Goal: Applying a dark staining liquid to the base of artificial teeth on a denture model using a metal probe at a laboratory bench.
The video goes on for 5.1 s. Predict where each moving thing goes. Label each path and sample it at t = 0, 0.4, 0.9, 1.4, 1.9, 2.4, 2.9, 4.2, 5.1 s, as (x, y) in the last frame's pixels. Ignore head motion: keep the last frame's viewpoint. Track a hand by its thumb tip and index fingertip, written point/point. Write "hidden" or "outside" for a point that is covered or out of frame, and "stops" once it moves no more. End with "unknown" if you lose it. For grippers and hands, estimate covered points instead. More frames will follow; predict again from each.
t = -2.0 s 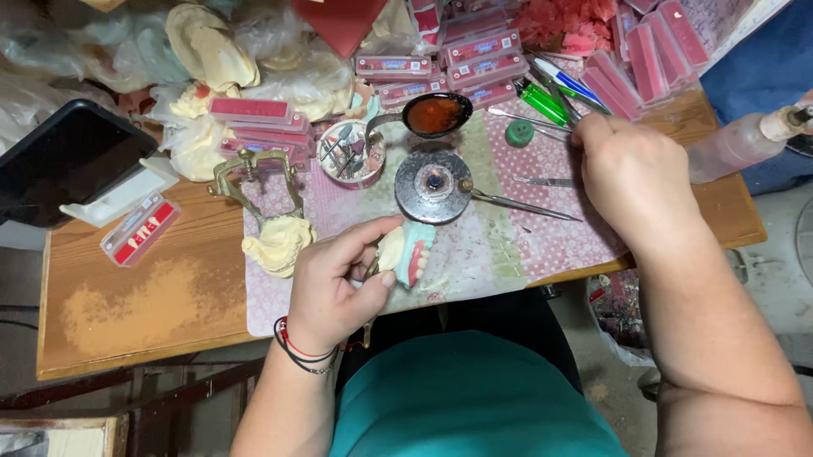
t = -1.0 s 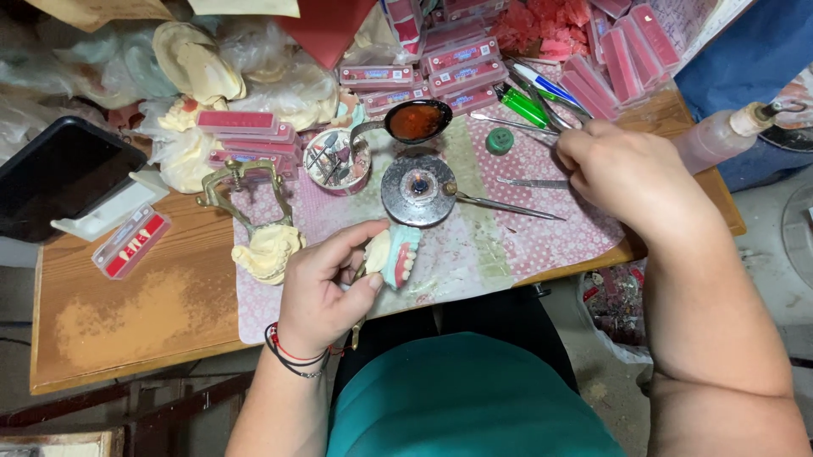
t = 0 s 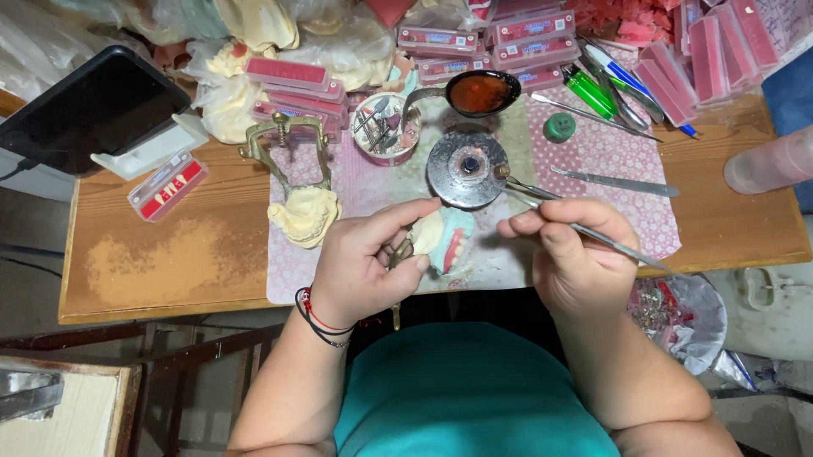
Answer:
long thin metal probe: (587, 231) (585, 237) (588, 252) (591, 257) (588, 258) (587, 258) (586, 258) (586, 255) (591, 232)
right hand: (548, 228)/(549, 212) (518, 232)/(526, 224) (509, 245)/(540, 242) (503, 240)/(532, 244) (497, 241)/(528, 244) (497, 241)/(527, 245) (497, 243)/(524, 245) (498, 243)/(525, 246) (499, 239)/(524, 232)

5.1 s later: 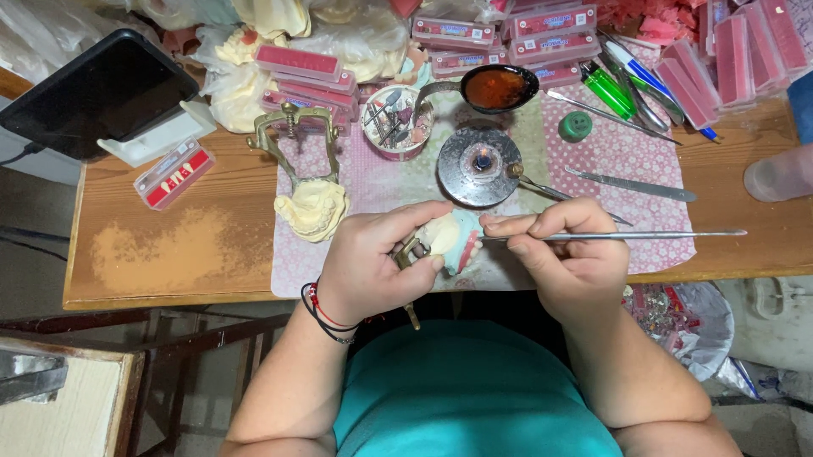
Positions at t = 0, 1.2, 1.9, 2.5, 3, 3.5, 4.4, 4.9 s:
long thin metal probe: (612, 236) (603, 259) (600, 255) (605, 248) (610, 232) (600, 256) (604, 236) (599, 272)
right hand: (515, 239)/(541, 233) (510, 244)/(539, 247) (507, 248)/(537, 248) (510, 243)/(540, 241) (521, 235)/(548, 231) (514, 244)/(542, 245) (521, 245)/(548, 238) (506, 251)/(537, 254)

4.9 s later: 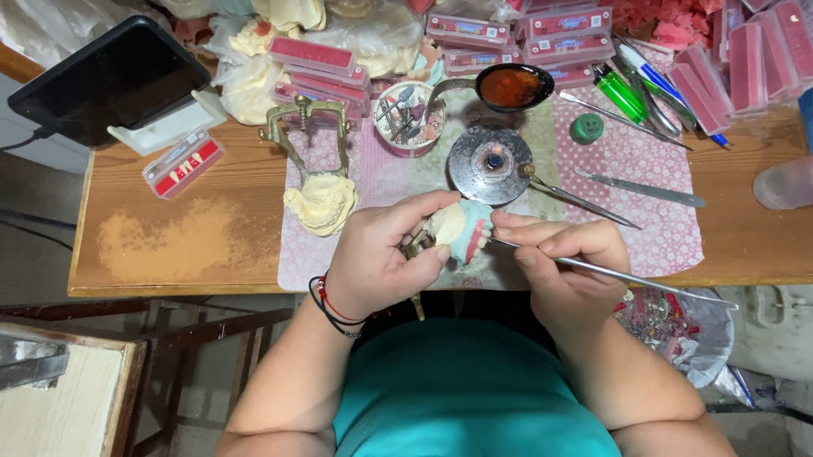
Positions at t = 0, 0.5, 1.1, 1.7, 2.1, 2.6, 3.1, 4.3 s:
long thin metal probe: (611, 273) (608, 271) (635, 229) (712, 50) (679, 45) (703, 39) (680, 230) (641, 284)
left hand: (446, 251)/(452, 203) (447, 251)/(454, 203) (441, 241)/(448, 195) (436, 260)/(443, 197) (437, 254)/(443, 191) (435, 255)/(440, 192) (441, 268)/(450, 204) (443, 263)/(451, 204)
right hand: (517, 250)/(548, 253) (515, 251)/(544, 252) (561, 225)/(590, 221) (575, 75)/(616, 55) (572, 74)/(596, 69) (595, 60)/(632, 56) (571, 244)/(610, 225) (520, 267)/(554, 262)

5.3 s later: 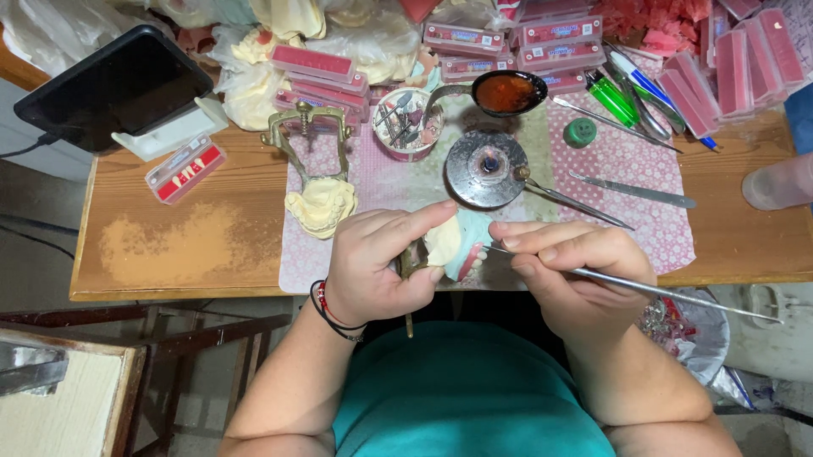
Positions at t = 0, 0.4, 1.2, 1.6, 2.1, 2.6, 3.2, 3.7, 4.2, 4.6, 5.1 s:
denture model on brass articulator half: (457, 244) (458, 244) (459, 244) (460, 243) (452, 237) (449, 233) (426, 207) (429, 209) (422, 205) (424, 207) (429, 208)
long thin metal probe: (631, 284) (634, 284) (634, 284) (645, 279) (678, 32) (665, 38) (591, 244) (552, 263) (669, 64) (661, 41) (701, 138)
left hand: (441, 262)/(451, 207) (443, 262)/(452, 207) (440, 263)/(452, 208) (442, 263)/(453, 207) (436, 260)/(442, 203) (434, 257)/(438, 200) (415, 236)/(408, 175) (415, 238)/(413, 175) (409, 233)/(413, 167) (407, 234)/(416, 166) (426, 247)/(440, 170)
right hand: (514, 263)/(547, 261) (518, 258)/(550, 259) (521, 259)/(552, 261) (535, 251)/(569, 255) (560, 64)/(598, 61) (575, 55)/(614, 52) (508, 255)/(527, 248) (483, 267)/(501, 265) (588, 77)/(629, 61) (586, 58)/(620, 52) (638, 121)/(679, 124)

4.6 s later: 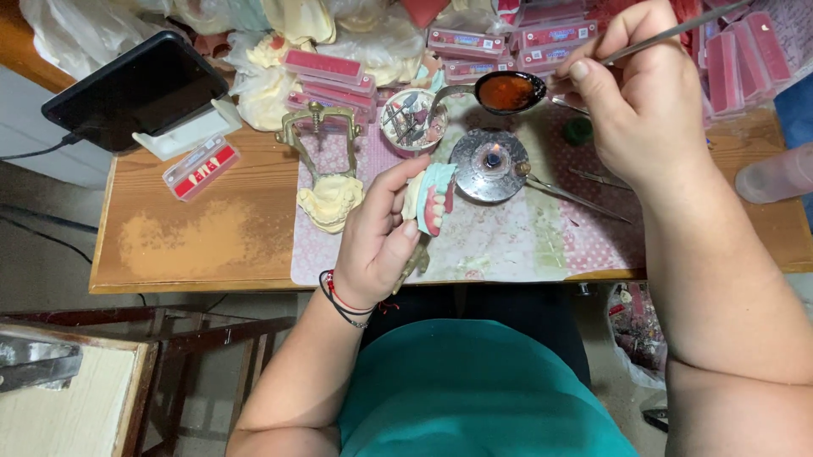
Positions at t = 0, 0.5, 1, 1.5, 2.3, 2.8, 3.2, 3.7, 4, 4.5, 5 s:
denture model on brass articulator half: (429, 199) (434, 202) (452, 251) (444, 264) (438, 261) (441, 265) (443, 267) (448, 262) (448, 244) (469, 258) (478, 285)
long thin metal probe: (648, 43) (687, 133) (665, 200) (657, 192) (664, 144) (635, 114) (622, 123) (614, 149) (588, 153) (580, 160) (580, 160)
left hand: (415, 224)/(422, 162) (431, 240)/(444, 165) (408, 245)/(473, 208) (435, 211)/(479, 212) (420, 205)/(469, 213) (430, 223)/(476, 225) (437, 224)/(479, 224) (418, 215)/(475, 219) (402, 251)/(455, 207) (449, 276)/(486, 253) (475, 301)/(451, 289)
right hand: (580, 59)/(611, 53) (629, 118)/(667, 120) (599, 172)/(635, 177) (596, 168)/(631, 171) (623, 158)/(640, 139) (616, 171)/(629, 140) (613, 171)/(624, 151) (621, 167)/(623, 150) (611, 172)/(612, 158) (562, 260)/(623, 214) (499, 295)/(565, 257)

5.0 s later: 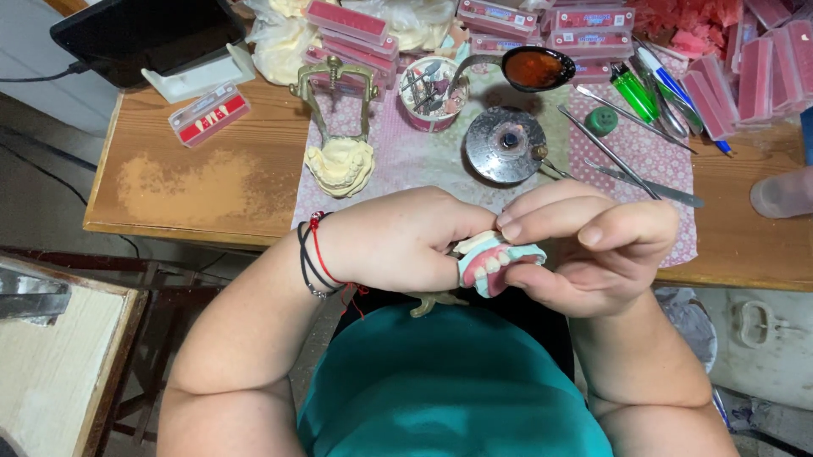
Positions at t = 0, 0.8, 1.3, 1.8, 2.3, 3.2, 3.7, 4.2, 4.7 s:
denture model on brass articulator half: (493, 263) (494, 272) (494, 270) (493, 272) (494, 276) (471, 210) (478, 196) (460, 203) (473, 191)
metal wax knife: (558, 174) (558, 174) (558, 174) (558, 174) (577, 184) (595, 193) (644, 189) (604, 153) (602, 152)
left hand: (486, 281)/(462, 266) (480, 288)/(497, 292) (483, 288)/(490, 288) (484, 289)/(469, 275) (479, 289)/(477, 278) (494, 257)/(487, 183) (481, 234)/(486, 174) (478, 250)/(459, 184) (493, 247)/(477, 159)
right hand: (515, 274)/(594, 239) (522, 289)/(596, 257) (528, 287)/(604, 247) (522, 290)/(593, 242) (516, 292)/(581, 252) (629, 167)/(642, 168) (621, 180)/(611, 171) (589, 143)/(576, 136) (607, 149)/(577, 139)

